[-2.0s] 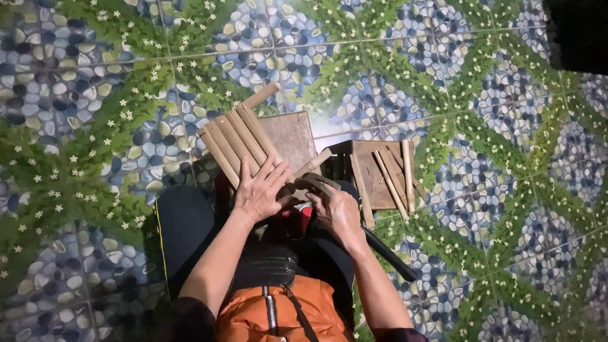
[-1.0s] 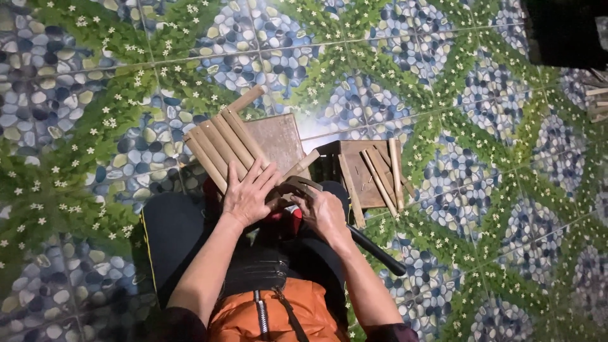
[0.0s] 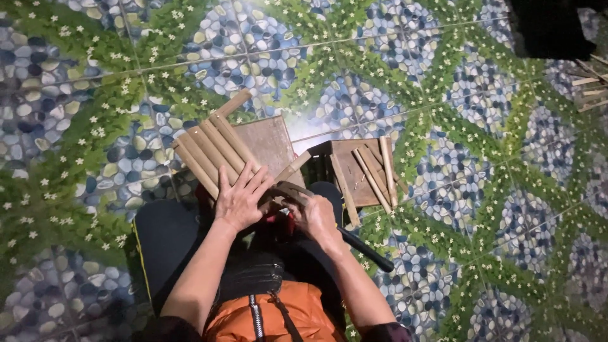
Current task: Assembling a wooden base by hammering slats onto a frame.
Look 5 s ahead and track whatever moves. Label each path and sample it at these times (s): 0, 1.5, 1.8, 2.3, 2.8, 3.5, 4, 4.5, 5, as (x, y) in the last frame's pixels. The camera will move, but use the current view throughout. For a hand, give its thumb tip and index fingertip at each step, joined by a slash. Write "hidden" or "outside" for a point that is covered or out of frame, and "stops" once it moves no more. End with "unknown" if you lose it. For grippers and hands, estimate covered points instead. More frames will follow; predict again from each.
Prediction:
right hand: (282, 202)/(291, 198) (290, 195)/(292, 190) (287, 197)/(286, 193) (276, 197)/(287, 197) (280, 196)/(282, 195) (275, 196)/(288, 195) (277, 196)/(283, 194) (279, 196)/(284, 200) (278, 190)/(289, 198)

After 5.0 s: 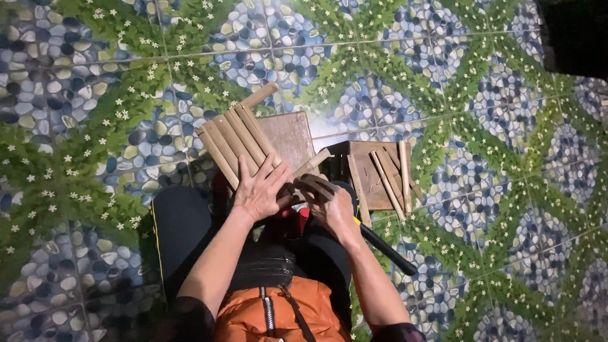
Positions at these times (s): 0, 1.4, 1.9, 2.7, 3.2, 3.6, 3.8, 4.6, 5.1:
right hand: (297, 184)/(307, 192) (295, 189)/(300, 190) (295, 192)/(305, 198) (297, 188)/(300, 191) (296, 191)/(298, 190) (297, 192)/(299, 189) (292, 190)/(299, 192) (309, 204)/(309, 202) (295, 185)/(299, 187)

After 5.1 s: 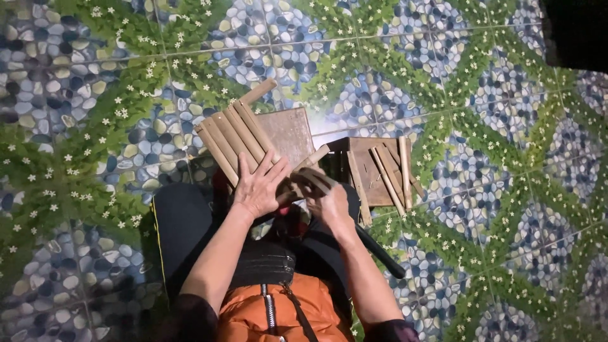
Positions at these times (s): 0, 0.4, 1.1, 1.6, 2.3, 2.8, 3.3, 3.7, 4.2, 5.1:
claw hammer with yellow and black handle: (351, 219) (352, 219) (342, 229) (342, 226) (340, 226) (341, 224) (344, 225) stops
right hand: (293, 182)/(297, 183) (293, 186)/(301, 186) (285, 199)/(293, 201) (291, 191)/(302, 194) (293, 196)/(302, 191) (292, 192)/(301, 189) (293, 192)/(302, 191) (293, 189)/(303, 191) (295, 194)/(302, 192) (289, 189)/(305, 198)

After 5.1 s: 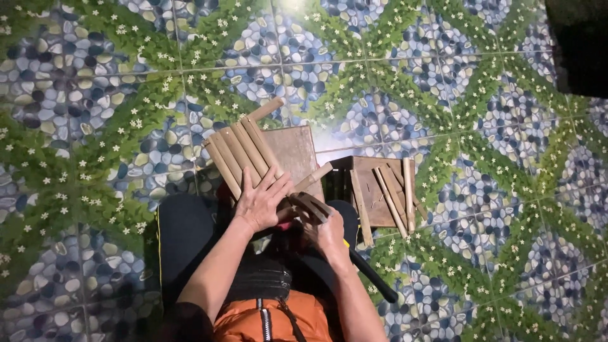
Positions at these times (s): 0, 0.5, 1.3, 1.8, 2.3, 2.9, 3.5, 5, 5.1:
right hand: (290, 206)/(306, 216) (303, 209)/(309, 213) (298, 202)/(308, 206) (300, 205)/(309, 211) (299, 206)/(307, 208) (290, 204)/(302, 212) (293, 205)/(308, 208) (296, 202)/(309, 205) (298, 204)/(313, 206)

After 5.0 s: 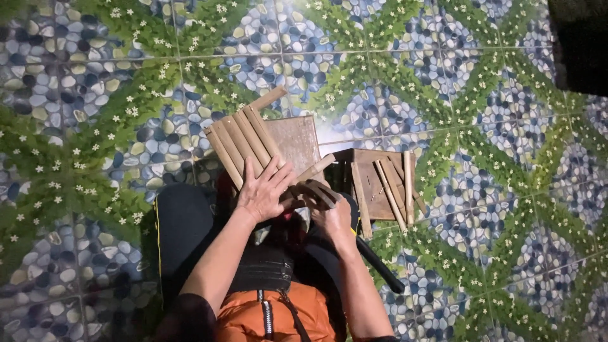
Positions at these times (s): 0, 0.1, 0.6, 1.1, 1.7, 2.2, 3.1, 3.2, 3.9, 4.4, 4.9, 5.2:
claw hammer with yellow and black handle: (351, 233) (353, 234) (351, 233) (355, 235) (354, 235) (352, 233) (355, 235) (355, 231) (357, 234) (354, 236) (362, 258) (367, 269)
left hand: (294, 200)/(293, 174) (295, 200)/(294, 173) (296, 199)/(294, 173) (296, 199)/(294, 173) (296, 198)/(294, 173) (296, 200)/(296, 172) (297, 200)/(296, 173) (295, 200)/(295, 173) (296, 199)/(294, 173) (295, 199)/(293, 175) (280, 184)/(281, 166) (246, 179)/(221, 170)
right hand: (298, 193)/(310, 196) (300, 195)/(314, 198) (300, 194)/(306, 198) (308, 200)/(314, 207) (296, 192)/(311, 198) (298, 193)/(306, 196) (306, 196)/(313, 199) (297, 194)/(306, 195) (298, 192)/(309, 196) (300, 195)/(308, 200) (330, 222)/(337, 225) (355, 241)/(356, 253)

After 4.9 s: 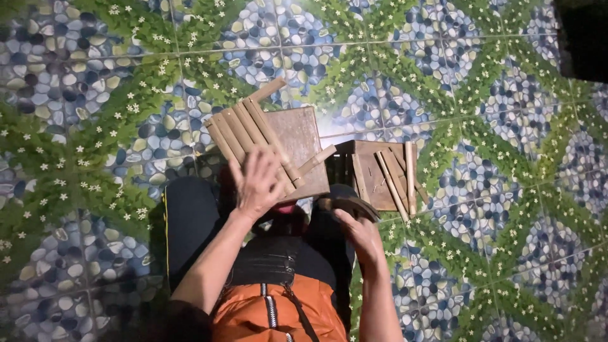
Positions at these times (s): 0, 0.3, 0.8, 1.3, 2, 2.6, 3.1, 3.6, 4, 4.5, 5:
claw hammer with yellow and black handle: (363, 245) (369, 257) (364, 258) (355, 245) (308, 176) (300, 186) stops
bamboo slat panel with two crosspieces: (256, 147) (254, 150) (256, 152) (265, 145) (251, 150) (235, 154) (231, 200) (211, 249) (211, 250) (219, 217) (217, 214)
left hand: (281, 175)/(281, 157) (247, 171)/(223, 163) (249, 165)/(231, 157) (263, 163)/(240, 146) (236, 184)/(226, 163) (237, 194)/(221, 160) (219, 205)/(261, 206) (205, 233)/(229, 217) (208, 230)/(232, 220) (242, 214)/(239, 209) (239, 207)/(242, 208)
right hand: (331, 211)/(339, 215) (357, 230)/(358, 242) (347, 224)/(346, 231) (348, 206)/(345, 209) (289, 145)/(296, 145) (321, 196)/(313, 188) (305, 226)/(308, 217) (320, 244)/(317, 234) (322, 257)/(318, 236) (291, 233)/(288, 211) (275, 243)/(275, 224)

